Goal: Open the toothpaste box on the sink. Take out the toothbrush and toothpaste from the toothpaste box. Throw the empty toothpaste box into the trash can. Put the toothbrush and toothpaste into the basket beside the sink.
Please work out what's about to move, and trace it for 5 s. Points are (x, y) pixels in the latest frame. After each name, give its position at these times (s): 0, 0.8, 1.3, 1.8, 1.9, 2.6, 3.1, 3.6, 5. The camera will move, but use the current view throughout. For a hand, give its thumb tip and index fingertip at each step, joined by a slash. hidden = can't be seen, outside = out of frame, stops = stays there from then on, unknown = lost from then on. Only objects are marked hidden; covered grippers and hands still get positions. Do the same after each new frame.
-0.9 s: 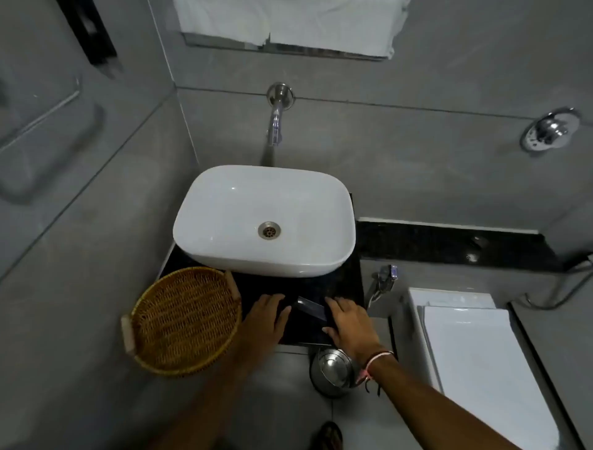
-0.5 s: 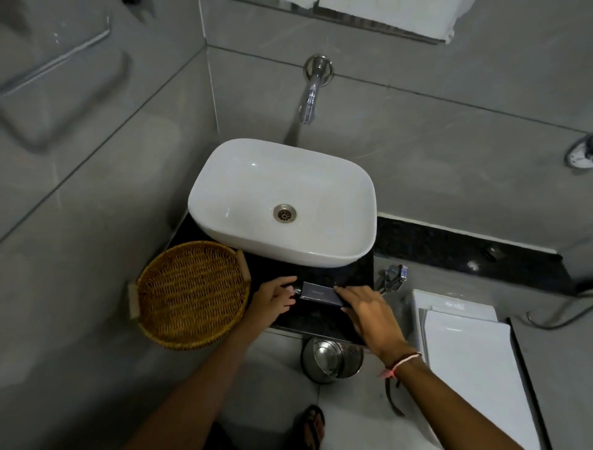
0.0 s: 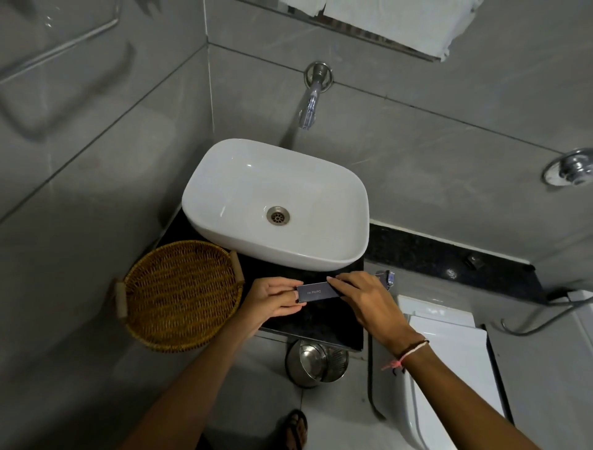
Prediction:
dark gray toothpaste box: (324, 290) (352, 277) (348, 275) (338, 290) (333, 288) (414, 343) (357, 374) (343, 342) hidden
white toothbrush: hidden hidden hidden (291, 302) (288, 304) (316, 303) (352, 288) (351, 289) (198, 286)
small white and blue toothpaste tube: hidden (292, 300) (290, 299) (299, 309) (289, 313) (305, 294) (346, 279) (347, 280) (149, 292)
left hand: (298, 294)/(302, 283) (296, 284)/(302, 286) (297, 291)/(302, 292) (293, 288)/(305, 291) (294, 291)/(303, 294) (301, 298)/(301, 297) (340, 284)/(344, 279) (345, 285)/(341, 280) (151, 294)/(136, 277)
right hand: (342, 299)/(331, 277) (365, 294)/(342, 271) (358, 289)/(335, 272) (346, 293)/(333, 282) (348, 286)/(335, 273) (430, 377)/(428, 356) (358, 387)/(357, 383) (338, 396)/(361, 360) (201, 304)/(201, 302)

